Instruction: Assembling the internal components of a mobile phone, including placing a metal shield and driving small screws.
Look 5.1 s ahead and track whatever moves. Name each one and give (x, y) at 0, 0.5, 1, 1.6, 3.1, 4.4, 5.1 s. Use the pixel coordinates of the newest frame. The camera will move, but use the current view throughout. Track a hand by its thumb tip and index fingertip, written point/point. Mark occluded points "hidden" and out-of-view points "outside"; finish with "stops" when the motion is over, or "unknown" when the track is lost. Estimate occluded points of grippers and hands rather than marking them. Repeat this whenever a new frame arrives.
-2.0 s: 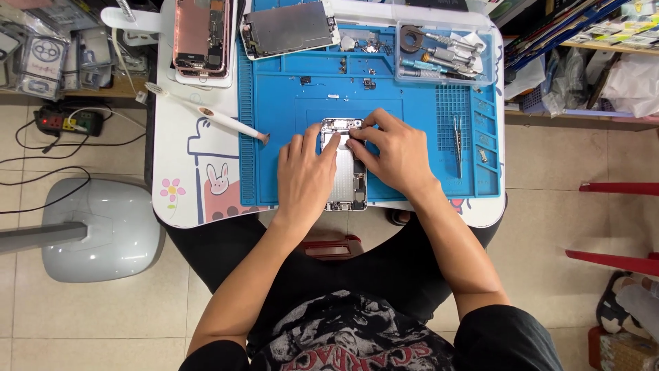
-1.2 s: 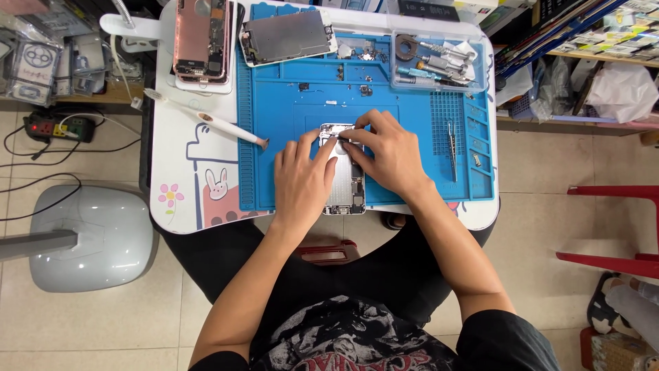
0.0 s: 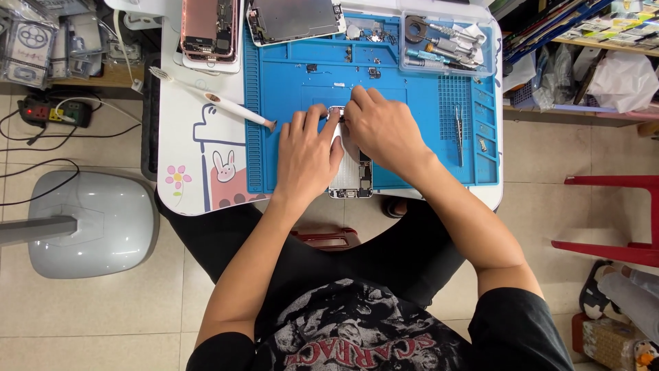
metal tweezers: (459, 136) (459, 136) (459, 136) (459, 136) (459, 136) (467, 134) (466, 167)
left hand: (336, 138)/(337, 115) (336, 138)/(337, 116) (337, 137)/(336, 111) (337, 137)/(335, 111) (332, 137)/(336, 118) (334, 137)/(342, 108) (350, 143)/(347, 120)
right hand: (354, 119)/(360, 121) (355, 117)/(362, 121) (342, 108)/(344, 114) (344, 110)/(349, 117) (354, 120)/(356, 122) (471, 146)/(466, 138) (451, 177)/(460, 163)

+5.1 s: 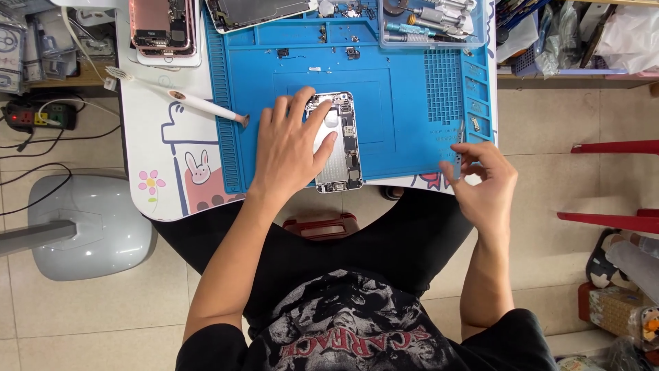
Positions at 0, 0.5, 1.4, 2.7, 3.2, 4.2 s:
open silver phone chassis: (335, 142) (335, 142) (334, 147) (341, 86) (330, 54) (336, 72)
metal tweezers: (459, 150) (475, 138) (439, 138) stops
left hand: (333, 132)/(328, 107) (353, 122)/(324, 105) (350, 125)/(329, 96) (340, 62)/(326, 60) (321, 33)/(301, 36) (335, 49)/(311, 59)
right hand: (444, 161)/(453, 145) (464, 131)/(459, 134) (422, 153)/(430, 130) (382, 122)/(379, 93) (367, 78)/(361, 60) (375, 81)/(365, 79)

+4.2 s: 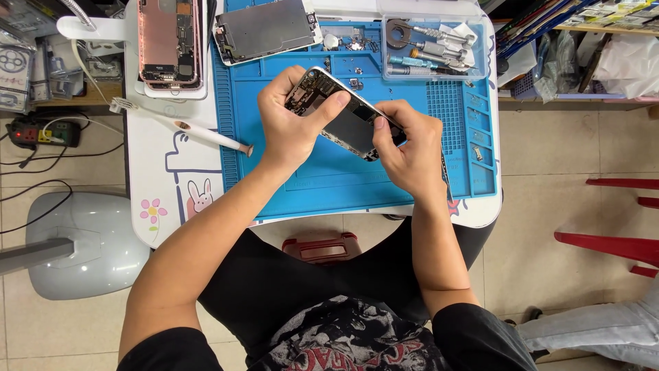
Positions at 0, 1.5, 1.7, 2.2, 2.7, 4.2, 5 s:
open silver phone chassis: (344, 114) (326, 176) (325, 173) (328, 161) (334, 166) stops
metal tweezers: (446, 175) (446, 175) (445, 171) (454, 175) (464, 157) (390, 103) (381, 115)
left hand: (343, 93)/(319, 101) (304, 155)/(303, 149) (304, 151)/(303, 146) (306, 134)/(307, 133) (318, 143)/(313, 145) (340, 121)/(341, 117) (345, 112)/(339, 112)
right hand: (382, 121)/(371, 118) (430, 143)/(422, 135) (429, 164)/(441, 159) (449, 184)/(438, 181) (446, 141)/(442, 132) (370, 104)/(363, 113) (374, 116)/(373, 114)

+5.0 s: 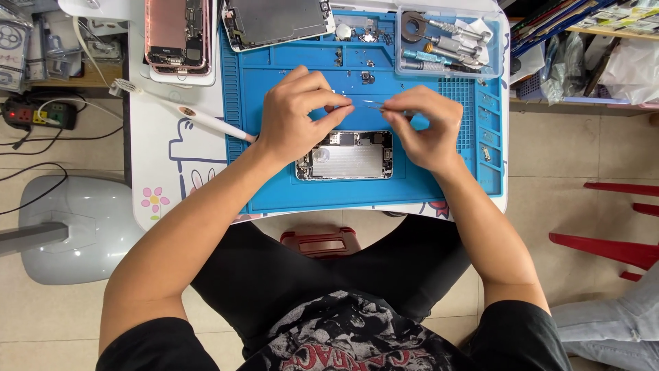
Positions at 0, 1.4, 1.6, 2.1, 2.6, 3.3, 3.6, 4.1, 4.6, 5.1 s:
metal tweezers: (396, 108) (400, 130) (398, 112) (379, 120) (378, 121) (379, 121) (376, 123) (377, 123) (392, 114) (430, 93)
left hand: (356, 104)/(350, 104) (347, 107)/(348, 109) (332, 122)/(333, 121) (332, 141)/(330, 133) (334, 140)/(333, 133) (333, 142)/(332, 133) (334, 142)/(332, 132) stops
right hand: (386, 109)/(385, 107) (371, 118)/(367, 123) (380, 109)/(376, 109) (357, 120)/(352, 127) (356, 124)/(352, 128) (356, 123)/(354, 127) (354, 125)/(352, 128) (355, 126)/(354, 130) (364, 117)/(362, 121) (405, 91)/(401, 89)

